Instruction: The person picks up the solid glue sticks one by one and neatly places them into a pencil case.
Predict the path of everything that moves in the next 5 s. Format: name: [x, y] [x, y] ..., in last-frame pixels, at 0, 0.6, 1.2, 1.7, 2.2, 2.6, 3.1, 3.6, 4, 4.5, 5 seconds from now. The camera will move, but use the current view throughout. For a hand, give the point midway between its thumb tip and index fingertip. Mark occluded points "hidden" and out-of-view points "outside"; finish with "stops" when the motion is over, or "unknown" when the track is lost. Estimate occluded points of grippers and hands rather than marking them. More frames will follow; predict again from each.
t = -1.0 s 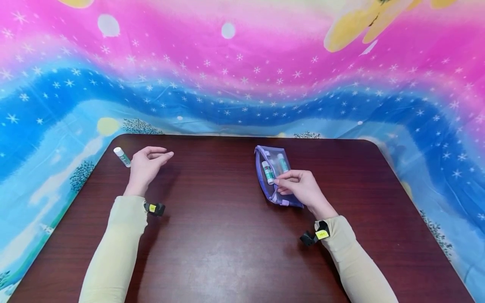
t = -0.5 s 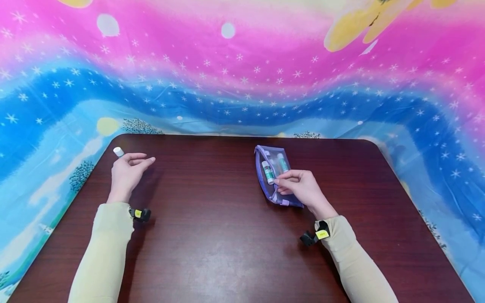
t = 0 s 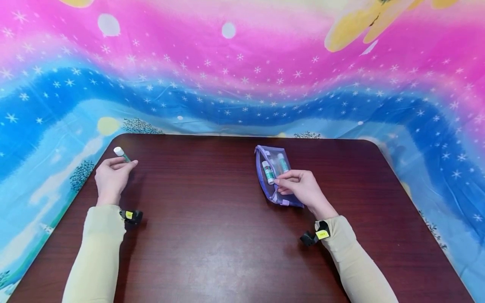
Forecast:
white and green glue stick: [123, 156] [123, 156] [123, 157] [125, 156] [127, 156] [128, 155] [132, 152] [137, 151] [142, 150] [148, 146] [158, 143]
left hand: [131, 158] [121, 159] [122, 153] [126, 155] [130, 155] [131, 154] [134, 151] [139, 150] [144, 148] [150, 144] [159, 141]

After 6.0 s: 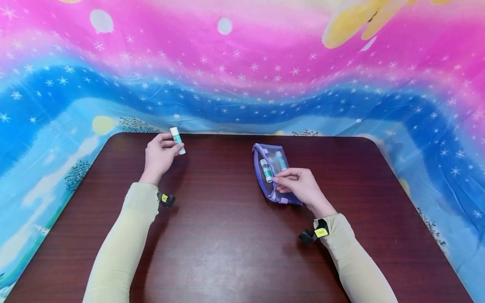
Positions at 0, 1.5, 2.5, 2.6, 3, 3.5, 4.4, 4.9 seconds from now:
white and green glue stick: [178, 141] [210, 148] [227, 154] [230, 154] [236, 158] [243, 161] [251, 165] [256, 167]
left hand: [180, 139] [213, 147] [231, 154] [233, 155] [239, 158] [246, 161] [255, 164] [258, 167]

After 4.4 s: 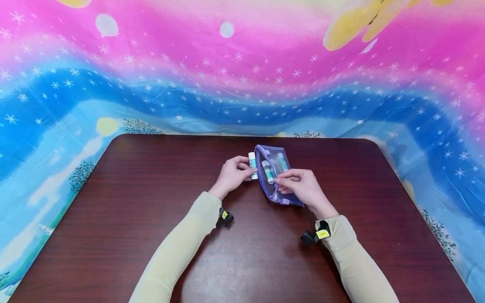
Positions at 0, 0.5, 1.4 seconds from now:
white and green glue stick: [253, 166] [257, 168] [263, 173]

